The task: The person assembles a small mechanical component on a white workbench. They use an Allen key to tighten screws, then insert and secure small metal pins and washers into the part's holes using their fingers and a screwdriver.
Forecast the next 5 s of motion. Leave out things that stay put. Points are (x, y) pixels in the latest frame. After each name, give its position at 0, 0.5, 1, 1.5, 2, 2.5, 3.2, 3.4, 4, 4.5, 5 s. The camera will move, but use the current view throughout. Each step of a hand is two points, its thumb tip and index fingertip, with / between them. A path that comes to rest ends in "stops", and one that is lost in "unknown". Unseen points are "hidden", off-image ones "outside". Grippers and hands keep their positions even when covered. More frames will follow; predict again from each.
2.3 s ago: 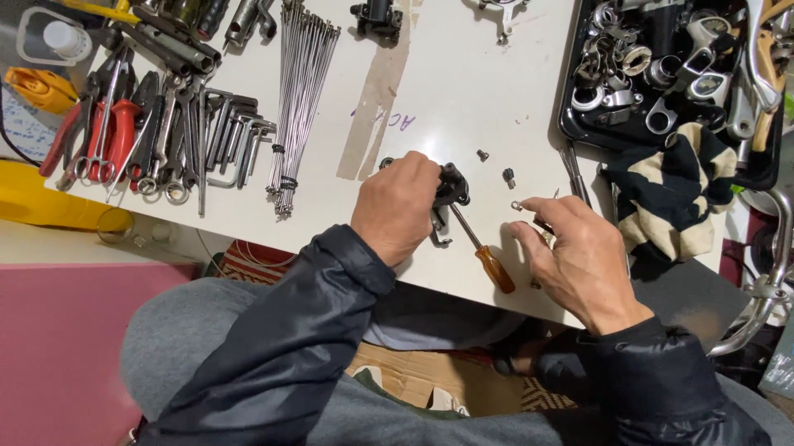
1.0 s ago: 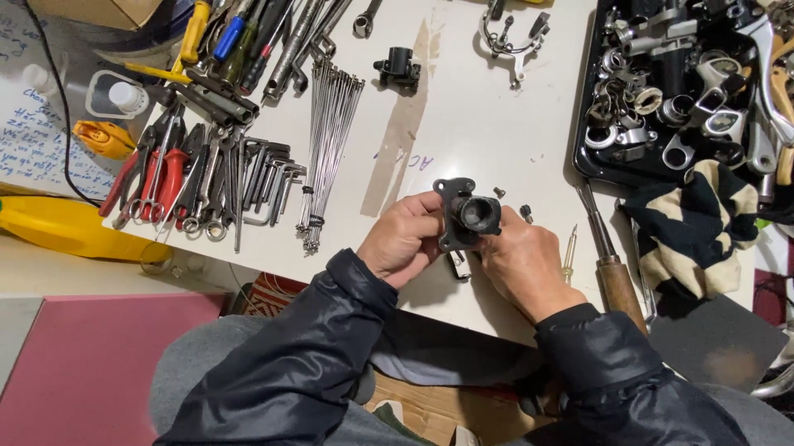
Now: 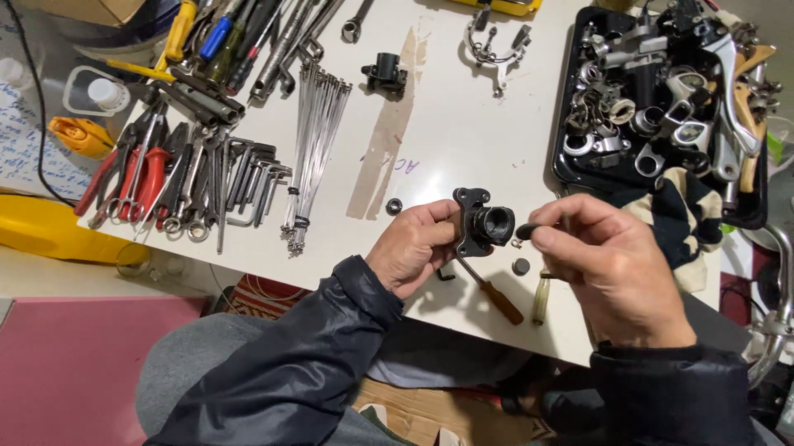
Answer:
black brake caliper body: (481, 223) (489, 233) (490, 235) (495, 233) (505, 228) (509, 222) (522, 227) (517, 228) (519, 231) (519, 234) (527, 242)
small black round piston: (526, 232) (515, 236) (507, 237) (513, 234) hidden hidden hidden hidden hidden hidden hidden
dark Allen key: (552, 275) hidden hidden hidden hidden hidden (522, 291) (518, 294) (520, 290) (513, 298) (521, 291)
left hand: (462, 231)/(467, 223) (466, 242)/(478, 232) (474, 241)/(486, 230) (475, 242)/(488, 230) (483, 230)/(497, 226) (481, 225)/(499, 227) (487, 234)/(506, 195) (486, 237)/(504, 198) (486, 242)/(502, 202) (495, 240)/(498, 206) (502, 253)/(513, 201)
right hand: (541, 239)/(540, 226) (531, 240)/(525, 230) (518, 244)/(518, 235) (534, 249)/(531, 225) (517, 255)/(520, 215) (528, 248)/(527, 208) (547, 255)/(525, 205) (545, 260)/(524, 209) (549, 266)/(530, 220) (529, 242)/(519, 227) (544, 243)/(539, 228)

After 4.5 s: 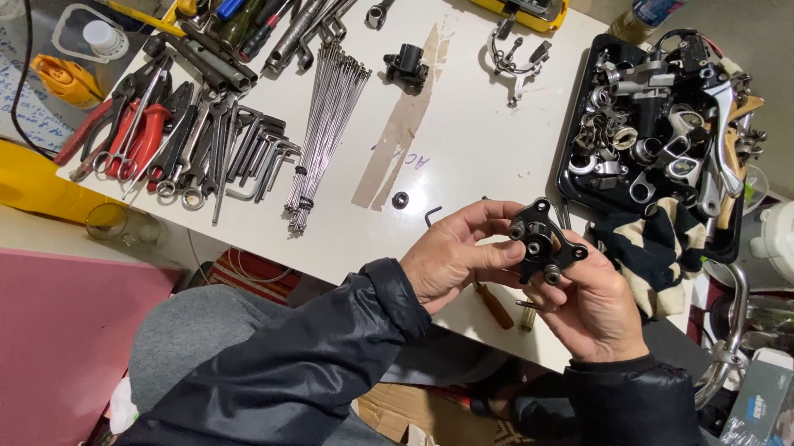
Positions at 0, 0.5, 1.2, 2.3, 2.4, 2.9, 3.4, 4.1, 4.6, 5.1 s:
left hand: (524, 246)/(525, 213) (536, 261)/(548, 209) (551, 259)/(550, 216) (533, 241)/(530, 219) (525, 230)/(529, 216) (528, 239)/(540, 226) (534, 248)/(537, 233) (530, 245)/(536, 231) (528, 243)/(534, 229) (527, 241)/(527, 226)
right hand: (551, 251)/(542, 236) (570, 255)/(565, 239) (569, 270)/(584, 252) (582, 263)/(586, 249) (590, 259)/(590, 237) (563, 280)/(574, 231) (575, 285)/(581, 230) (569, 284)/(577, 243) (564, 283)/(572, 246) (563, 283)/(573, 244)

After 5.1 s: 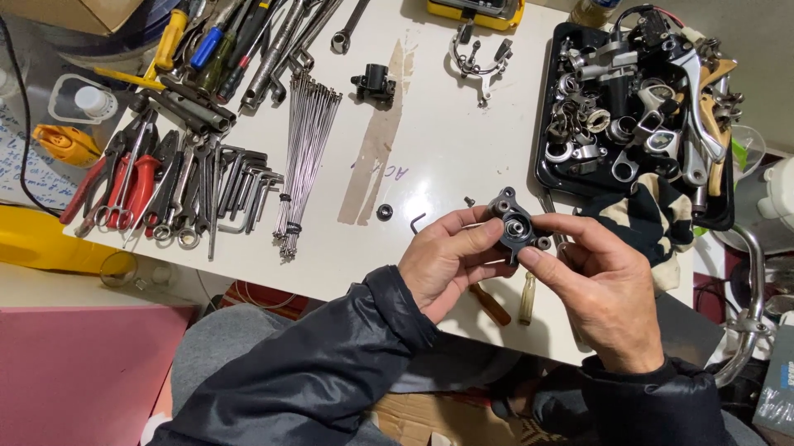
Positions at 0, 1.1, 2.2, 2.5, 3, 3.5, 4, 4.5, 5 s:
left hand: (490, 228)/(495, 215) (491, 228)/(500, 220) (488, 235)/(498, 228) (496, 241)/(502, 223) (500, 243)/(503, 223) (491, 230)/(503, 224) (483, 228)/(501, 227) stops
right hand: (530, 262)/(535, 225) (531, 262)/(537, 230) (523, 267)/(512, 237) (532, 252)/(533, 230) (536, 243)/(538, 232) (528, 267)/(541, 244) (531, 265)/(553, 250) (532, 264)/(541, 242) (530, 265)/(541, 243)

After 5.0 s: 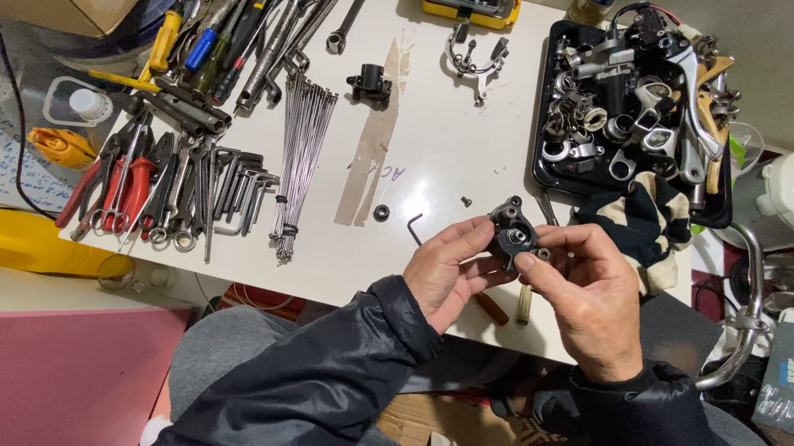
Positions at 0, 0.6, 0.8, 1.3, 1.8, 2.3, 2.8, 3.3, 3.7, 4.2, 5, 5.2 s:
black brake caliper body: (515, 234) (493, 230) (495, 232) (498, 236) (506, 232) (507, 237) (510, 240) (510, 243) (512, 242) (513, 240) (513, 243) (510, 246)
left hand: (482, 231)/(494, 224) (474, 203)/(494, 222) (478, 205)/(494, 223) (475, 202)/(488, 224) (484, 223)/(498, 217) (494, 240)/(497, 218) (497, 243)/(496, 219) (495, 244)/(495, 226) (495, 241)/(497, 224) (491, 236)/(495, 223) (488, 241)/(498, 226) (499, 251)/(504, 228)
right hand: (528, 265)/(538, 242) (501, 280)/(521, 225) (497, 284)/(525, 217) (494, 285)/(522, 211) (527, 259)/(538, 219) (520, 248)/(523, 239) (519, 248)/(523, 250) (521, 250)/(521, 241) (528, 255)/(522, 238) (512, 281)/(539, 226) (532, 264)/(528, 237) (528, 270)/(524, 240)

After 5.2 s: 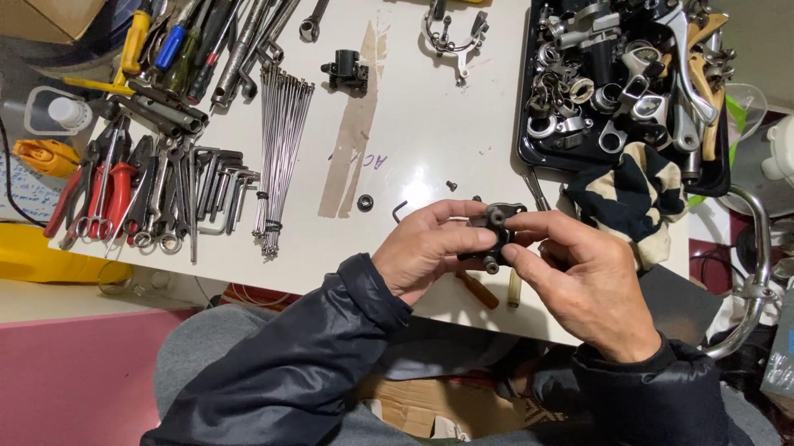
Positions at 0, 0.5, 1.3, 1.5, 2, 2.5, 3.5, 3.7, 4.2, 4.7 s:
black brake caliper body: (494, 234) (489, 237) (502, 236) (503, 235) (498, 235) (498, 240) (490, 224) (485, 223) (457, 210) (431, 216)
dark Allen key: hidden hidden (547, 282) (546, 283) (538, 284) (537, 285) (532, 289) (531, 287) hidden hidden
left hand: (481, 239)/(489, 215) (483, 243)/(480, 214) (482, 233)/(491, 218) (481, 235)/(489, 210) (477, 232)/(484, 211) (479, 234)/(484, 216) (456, 256)/(482, 186) (471, 262)/(455, 191) (434, 221)/(450, 175) (407, 219)/(426, 182)
right hand: (512, 258)/(507, 227) (505, 259)/(503, 234) (526, 255)/(517, 228) (527, 253)/(519, 227) (522, 245)/(513, 224) (519, 250)/(516, 232) (528, 246)/(521, 227) (522, 245)/(517, 229) (536, 210)/(526, 198) (536, 244)/(530, 228)

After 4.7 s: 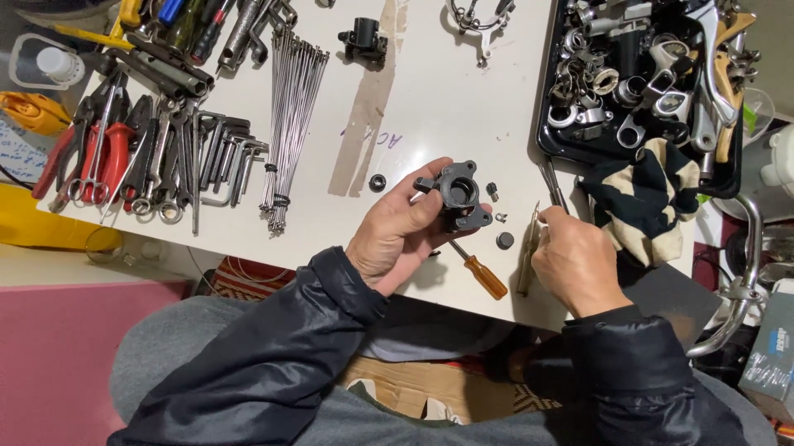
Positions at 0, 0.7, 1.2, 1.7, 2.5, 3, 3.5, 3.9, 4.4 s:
black brake caliper body: (458, 198) (455, 206) (458, 207) (466, 213) (479, 224) stops
grey round brake pad: (505, 240) (503, 240) (505, 242) (504, 217) (495, 226) (531, 218) (494, 218) stops
left hand: (435, 199)/(452, 161) (430, 202)/(454, 173) (433, 203)/(454, 175) (444, 213)/(458, 177) (468, 227)/(479, 192) (462, 219)/(475, 188) (465, 219)/(480, 190) stops
right hand: (553, 235)/(547, 218) (507, 249)/(509, 237) (511, 253)/(508, 236) (511, 240)/(506, 206) (503, 241)/(501, 216) (543, 233)/(538, 198) (499, 239)/(507, 222) (501, 244)/(507, 230) (501, 243)/(503, 232)

